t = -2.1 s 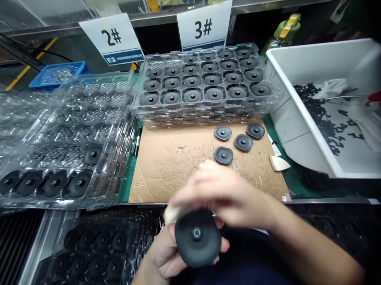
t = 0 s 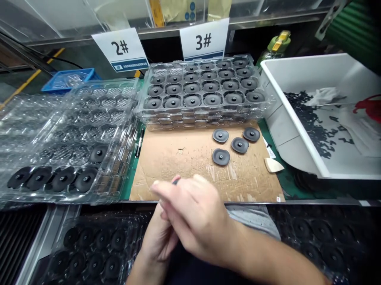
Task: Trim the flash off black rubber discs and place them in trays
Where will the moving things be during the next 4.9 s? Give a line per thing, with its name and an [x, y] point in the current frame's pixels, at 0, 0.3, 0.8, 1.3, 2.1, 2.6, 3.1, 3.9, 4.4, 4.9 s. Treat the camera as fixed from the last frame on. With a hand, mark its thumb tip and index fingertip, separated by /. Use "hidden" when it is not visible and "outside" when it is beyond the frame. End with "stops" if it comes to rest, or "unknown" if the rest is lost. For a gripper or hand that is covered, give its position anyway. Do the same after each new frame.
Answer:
black rubber disc: [182, 204] [189, 206] [197, 202] [193, 205] [160, 203] [150, 209] [140, 215] [144, 196] [169, 201] [188, 203]
cream sponge wedge: [157, 187] [198, 191] [220, 181] [181, 177] [158, 222] [158, 198] [94, 224] [127, 212] [188, 197] [196, 209]
right hand: [176, 210]/[161, 196] [215, 193]/[194, 192] [224, 185]/[216, 176] [206, 197]/[191, 180] [170, 228]/[150, 217] [167, 210]/[150, 199] [126, 212]/[108, 215] [137, 216]/[118, 209] [196, 205]/[178, 195] [214, 212]/[192, 211]

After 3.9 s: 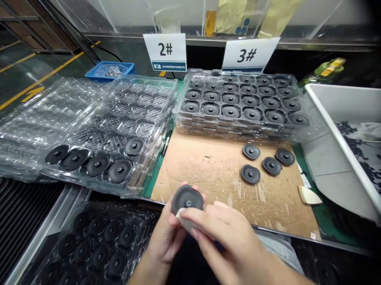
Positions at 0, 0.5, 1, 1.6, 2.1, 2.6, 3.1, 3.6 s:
black rubber disc: [188, 203] [227, 217] [247, 224] [271, 232] [240, 222] [214, 214] [213, 214] [212, 211]
cream sponge wedge: [186, 221] [252, 218] [272, 237] [278, 204] [238, 233] [231, 198] [209, 192] [229, 184]
left hand: [186, 211]/[190, 188] [217, 238]/[218, 193] unknown
right hand: [197, 228]/[178, 215] [262, 230]/[242, 214] [295, 246]/[266, 238] [280, 212]/[270, 198] [260, 228]/[238, 220] [236, 201]/[226, 192] [219, 213]/[203, 195] [235, 188]/[226, 177]

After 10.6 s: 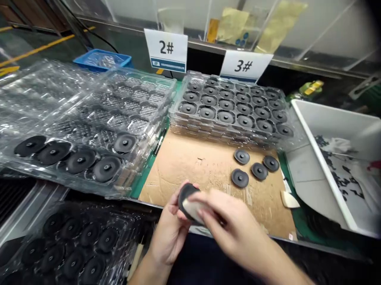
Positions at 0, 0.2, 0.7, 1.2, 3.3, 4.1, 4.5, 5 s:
black rubber disc: [190, 202] [208, 201] [239, 199] hidden [240, 252] [211, 205] [202, 199] [204, 209]
cream sponge wedge: [194, 208] [205, 207] [260, 207] [242, 192] [238, 234] [248, 211] [224, 210] [222, 225]
left hand: [189, 210]/[191, 185] [204, 210]/[203, 186] [241, 207]/[230, 182] unknown
right hand: [198, 212]/[184, 201] [218, 214]/[205, 196] [264, 214]/[250, 201] [260, 193]/[242, 189] [266, 241]/[244, 230] [252, 228]/[239, 210] [232, 209]/[224, 202] [224, 226]/[209, 210]

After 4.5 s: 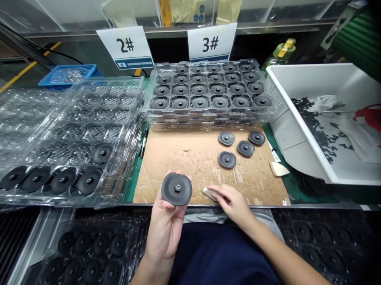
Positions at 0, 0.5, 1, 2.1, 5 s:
black rubber disc: [177, 189] [179, 198] [195, 214] [208, 194] [191, 216]
cream sponge wedge: [210, 193] [185, 210] [199, 205] [230, 183] [193, 204]
left hand: [171, 196]/[170, 175] [182, 204]/[179, 182] [189, 211]/[191, 184] [199, 195]/[202, 178] [177, 223]/[188, 191]
right hand: [217, 190]/[209, 186] [187, 210]/[172, 198] [220, 204]/[198, 206] [232, 184]/[223, 177] [214, 214]/[189, 218]

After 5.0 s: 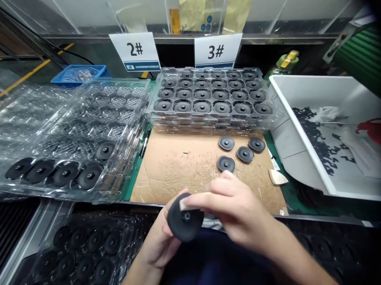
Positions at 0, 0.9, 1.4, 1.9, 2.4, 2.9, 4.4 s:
black rubber disc: [186, 217] [190, 212] [193, 209] [178, 208] [164, 206] [177, 187] [198, 248]
cream sponge wedge: [188, 204] [199, 209] [212, 206] [160, 212] [199, 203] [207, 199] [178, 231]
right hand: [207, 216]/[183, 218] [218, 228]/[203, 208] [219, 221]/[201, 205] [179, 217]/[158, 213] [200, 202]/[192, 195] [205, 195]/[200, 189] [194, 238]/[175, 244]

